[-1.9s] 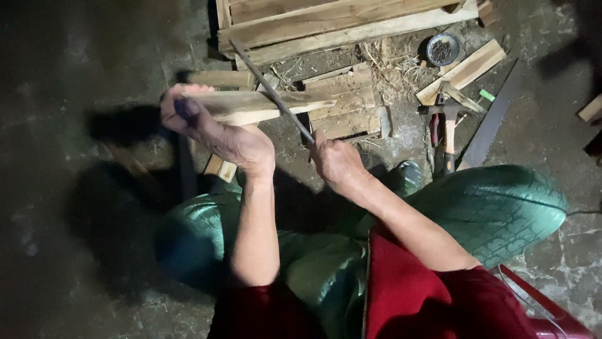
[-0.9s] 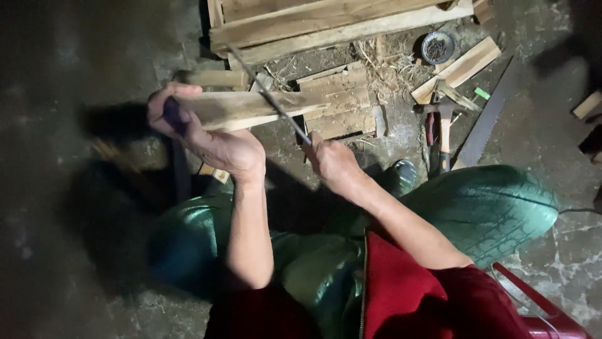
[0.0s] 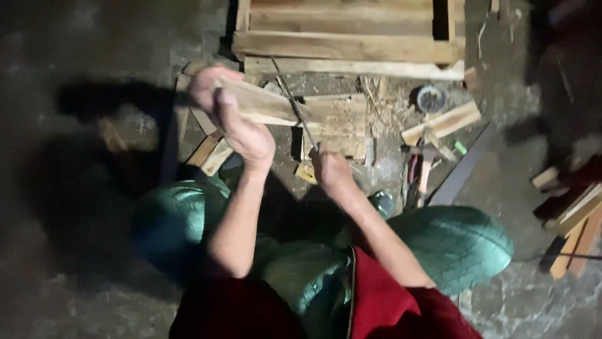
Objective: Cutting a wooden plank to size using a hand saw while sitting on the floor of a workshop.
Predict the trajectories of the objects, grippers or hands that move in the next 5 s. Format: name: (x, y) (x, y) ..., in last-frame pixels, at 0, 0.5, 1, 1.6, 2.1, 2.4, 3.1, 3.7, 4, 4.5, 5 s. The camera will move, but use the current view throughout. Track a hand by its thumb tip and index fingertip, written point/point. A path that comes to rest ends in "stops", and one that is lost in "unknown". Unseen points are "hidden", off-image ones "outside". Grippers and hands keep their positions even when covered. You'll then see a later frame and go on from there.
long wooden plank: (262, 105) (257, 107) (264, 106) (266, 105) (258, 101) (255, 98) (251, 98) (245, 98) (216, 105) (201, 120) (213, 123)
long-handled machete: (301, 118) (292, 119) (289, 116) (306, 122) (297, 120) (312, 127) (299, 125) (288, 125) (332, 117) (338, 121) (346, 129)
left hand: (223, 93)/(226, 83) (233, 94)/(231, 77) (223, 96)/(222, 79) (223, 89)/(224, 73) (206, 86)/(201, 70) (199, 83)/(197, 66) (188, 80)/(184, 59) (209, 76)/(230, 89) (145, 85)/(145, 74) (124, 105)/(119, 85) (114, 134)/(116, 99)
right hand: (318, 153)/(315, 168) (315, 163)/(312, 153) (308, 161)/(308, 159) (313, 163)/(316, 163) (310, 165)/(308, 164) (317, 166)/(315, 170) (310, 167)/(311, 165) (311, 169)/(311, 166) (332, 159)/(332, 158) (348, 148)/(339, 158) (345, 144)/(335, 167)

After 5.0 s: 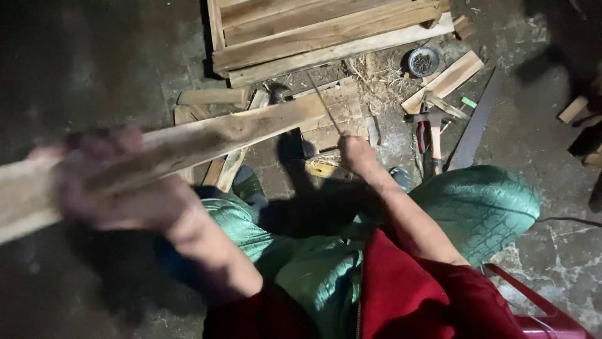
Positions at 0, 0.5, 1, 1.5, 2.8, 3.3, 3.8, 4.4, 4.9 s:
long wooden plank: (179, 149) (198, 151) (165, 163) (181, 163) (190, 167) (192, 157) (221, 138) (281, 136) (278, 129)
long-handled machete: (331, 115) (336, 144) (348, 161) stops
left hand: (86, 183)/(80, 151) (62, 177)/(87, 160) (129, 171)/(131, 143) (171, 169)/(166, 134) (140, 178)/(141, 153) (57, 195)/(58, 158) (29, 182)/(28, 128) (100, 150)/(122, 118) (116, 132)/(126, 118)
right hand: (338, 129)/(334, 155) (348, 164)/(346, 160) (400, 89)/(399, 85) (313, 128)/(315, 127) (325, 127)/(323, 121) (396, 91)/(392, 81) (445, 71)/(394, 66) (489, 160)/(453, 71) (447, 155)/(429, 59)

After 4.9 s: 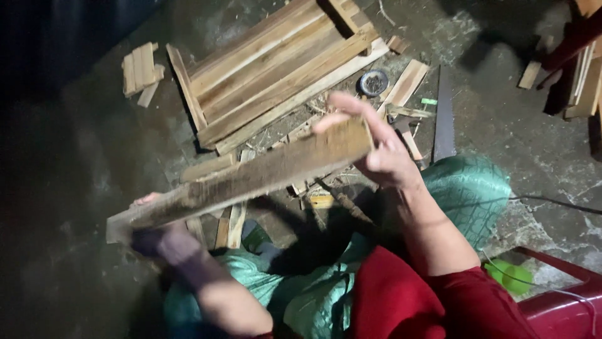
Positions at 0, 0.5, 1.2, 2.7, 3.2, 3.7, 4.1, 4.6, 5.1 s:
long wooden plank: (245, 181) (141, 227) (200, 158) (201, 169) (195, 170) (196, 166) (193, 162) (203, 173) (212, 186)
long-handled machete: (331, 191) (305, 171) (305, 131) (276, 164) (274, 164) (271, 165) (269, 163) (237, 168) (210, 208)
left hand: (124, 223)/(128, 209) (100, 267)/(96, 226) (187, 166)/(185, 145) (127, 200)/(125, 188) (122, 197)/(129, 185) (120, 195)/(129, 183) (117, 193)/(132, 183) (139, 228)/(146, 178) (172, 207)/(155, 203)
right hand: (364, 161)/(331, 93) (328, 196)/(317, 169) (315, 147)/(316, 146) (296, 188)/(299, 187) (297, 190)/(300, 188) (297, 188)/(296, 189) (297, 187)/(296, 187) (275, 201)/(276, 193) (257, 233)/(262, 224)

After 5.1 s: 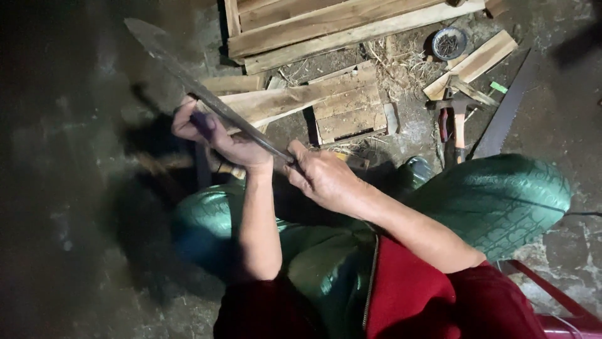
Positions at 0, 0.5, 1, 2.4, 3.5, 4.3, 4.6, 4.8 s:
long wooden plank: (259, 105) (253, 119) (249, 117) (250, 87) (116, 176) (244, 164) (226, 150) (222, 125)
long-handled machete: (249, 130) (267, 116) (287, 110) (320, 110) (346, 91) (352, 112) (350, 114) (346, 112)
left hand: (209, 116)/(190, 104) (203, 133)/(190, 120) (207, 131)/(197, 122) (199, 83)/(218, 81) outside/(29, 208) (278, 119)/(262, 123) (268, 94)/(261, 97) (262, 73)/(241, 63)
right hand: (288, 172)/(294, 164) (299, 157)/(303, 151) (305, 151)/(314, 150) (332, 143)/(334, 138) (380, 125)/(364, 112) (367, 150)/(370, 141) (359, 154)/(365, 148) (360, 144)/(363, 146)

